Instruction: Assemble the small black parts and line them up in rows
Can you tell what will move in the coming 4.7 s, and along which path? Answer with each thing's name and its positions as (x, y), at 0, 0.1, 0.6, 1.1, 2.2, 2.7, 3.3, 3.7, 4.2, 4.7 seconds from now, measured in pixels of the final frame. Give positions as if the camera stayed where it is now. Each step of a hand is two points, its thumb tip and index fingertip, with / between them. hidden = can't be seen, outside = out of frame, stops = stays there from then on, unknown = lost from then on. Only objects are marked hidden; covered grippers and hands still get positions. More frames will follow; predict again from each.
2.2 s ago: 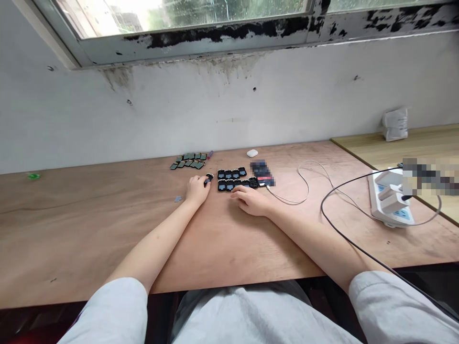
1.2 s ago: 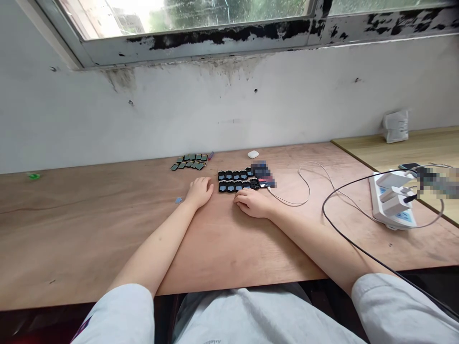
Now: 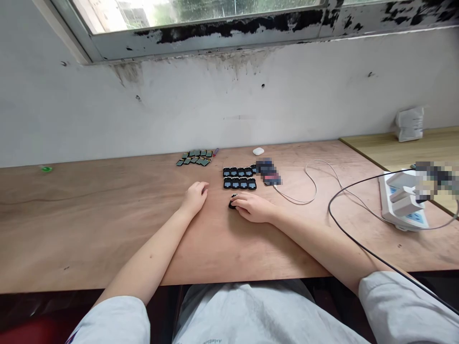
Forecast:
small black part: (232, 204) (232, 204) (233, 202) (237, 202) (236, 202) (237, 202) (237, 201) (238, 202) (228, 186) (218, 183)
left hand: (205, 190)/(209, 187) (211, 190)/(212, 185) (231, 199)/(229, 199) (233, 200)/(233, 202) (232, 207)/(236, 204) (231, 206)/(236, 205) (230, 207)/(236, 203) (231, 206)/(238, 204) (223, 194)/(225, 192) (220, 192)/(218, 188)
right hand: (238, 207)/(232, 208) (242, 204)/(230, 204) (239, 205)/(234, 206) (240, 206)/(235, 203) (240, 206)/(232, 200) (240, 206)/(233, 200) (239, 206)/(233, 201) (239, 206)/(233, 202) (244, 194)/(236, 188) (244, 194)/(242, 188)

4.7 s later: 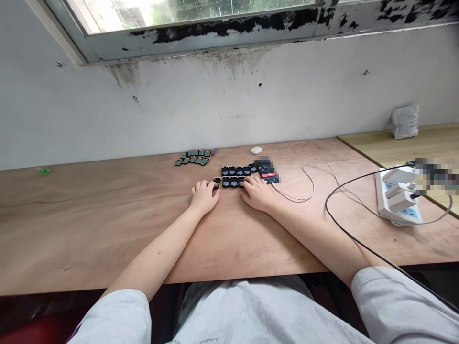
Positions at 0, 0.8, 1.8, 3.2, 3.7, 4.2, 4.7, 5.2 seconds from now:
small black part: (253, 168) (253, 168) (253, 168) (252, 170) (254, 175) (260, 192) (260, 192) (255, 196)
left hand: (218, 191)/(216, 187) (226, 192)/(226, 185) (237, 189)/(224, 169) (236, 187)/(227, 171) (222, 173)/(223, 171) (221, 173)/(222, 172) (223, 176)/(223, 173) (237, 202)/(239, 199)
right hand: (242, 192)/(241, 186) (244, 186)/(249, 185) (268, 170)/(271, 172) (247, 179)/(250, 174) (248, 182)/(253, 179) (265, 169)/(269, 173) (269, 166)/(270, 171) (264, 198)/(257, 201)

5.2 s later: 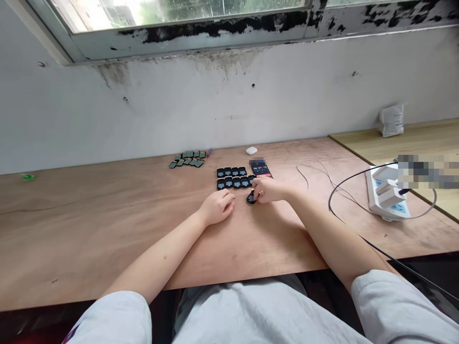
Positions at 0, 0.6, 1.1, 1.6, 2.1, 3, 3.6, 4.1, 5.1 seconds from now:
small black part: (251, 197) (202, 177) (189, 175) (213, 170) (219, 172) stops
small black part: (252, 180) (252, 180) (252, 180) (252, 180) hidden hidden (225, 203) (193, 184) (192, 182)
left hand: (233, 203)/(236, 200) (203, 184)/(204, 183) (189, 178)/(192, 178) (213, 170)/(213, 174) (217, 172)/(219, 173) (221, 195)/(223, 193) (231, 210)/(232, 200) (190, 180)/(194, 183) (195, 181)/(192, 181)
right hand: (260, 198)/(254, 202) (237, 204)/(230, 201) (236, 203)/(230, 202) (237, 202)/(230, 203) (244, 186)/(240, 181) (239, 193)/(240, 196) (234, 203)/(228, 205) stops

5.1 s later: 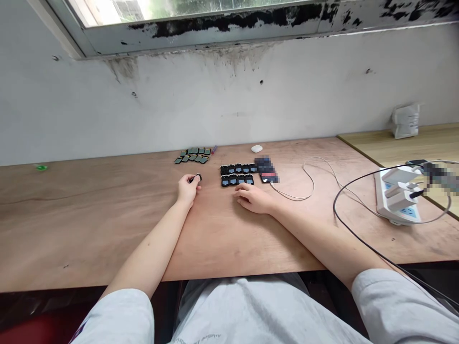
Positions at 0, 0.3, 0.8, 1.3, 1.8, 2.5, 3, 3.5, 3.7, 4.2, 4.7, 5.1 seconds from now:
small black part: (253, 168) (253, 168) (253, 168) (253, 168) (253, 165) (256, 174) (232, 195) (225, 186) (211, 175) (200, 176) (215, 169) (220, 169)
small black part: (196, 178) (201, 178) (218, 179) (223, 181) stops
left hand: (200, 177)/(197, 177) (205, 179)/(205, 178) (223, 186)/(222, 180) (225, 188)/(227, 179) (224, 188)/(226, 179) (220, 187)/(222, 180) (229, 197)/(231, 192) (222, 190)/(223, 188) (206, 177)/(207, 178) (194, 175)/(197, 178) (218, 171)/(217, 174) (220, 174)/(220, 171)
right hand: (240, 200)/(233, 198) (240, 200)/(233, 198) (239, 200)/(233, 199) (243, 188)/(242, 184) (242, 183)/(247, 171) (246, 187)/(249, 182) (234, 209)/(231, 203) (240, 201)/(232, 196) stops

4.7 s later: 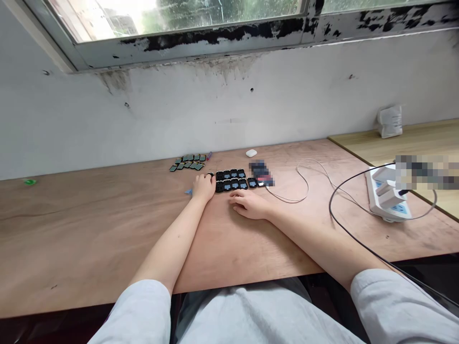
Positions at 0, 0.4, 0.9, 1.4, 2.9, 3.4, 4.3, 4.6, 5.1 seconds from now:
small black part: (252, 183) (252, 183) (252, 183) (251, 182) (193, 185) (202, 186) (218, 188) stops
left hand: (214, 178)/(213, 180) (217, 181)/(216, 177) (218, 182)/(217, 177) (215, 181)/(215, 175) (190, 179)/(192, 182) (208, 185)/(206, 189) (221, 193)/(220, 186) (220, 193)/(220, 186) (217, 190)/(217, 185)
right hand: (236, 207)/(229, 205) (236, 208)/(229, 205) (239, 201)/(231, 198) (243, 188)/(245, 185) (238, 206)/(231, 203) (238, 206)/(231, 204) (242, 192)/(242, 189) (242, 190)/(246, 187) (235, 191)/(241, 177)

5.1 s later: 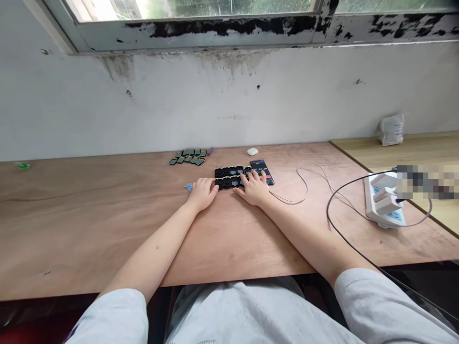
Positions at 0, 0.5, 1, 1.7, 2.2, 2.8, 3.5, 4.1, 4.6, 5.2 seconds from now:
small black part: (247, 171) (250, 177) (235, 199) (230, 193) (191, 181) (208, 175) (216, 172) stops
left hand: (217, 186)/(217, 182) (216, 186)/(216, 182) (229, 200)/(232, 196) (226, 196)/(226, 197) (182, 175)/(185, 181) (209, 177)/(206, 177) (217, 174)/(217, 175) stops
right hand: (234, 188)/(241, 175) (242, 189)/(244, 181) (234, 206)/(236, 205) (239, 198)/(230, 193) (239, 199)/(233, 198) (239, 198)/(233, 199) (245, 187)/(245, 181) stops

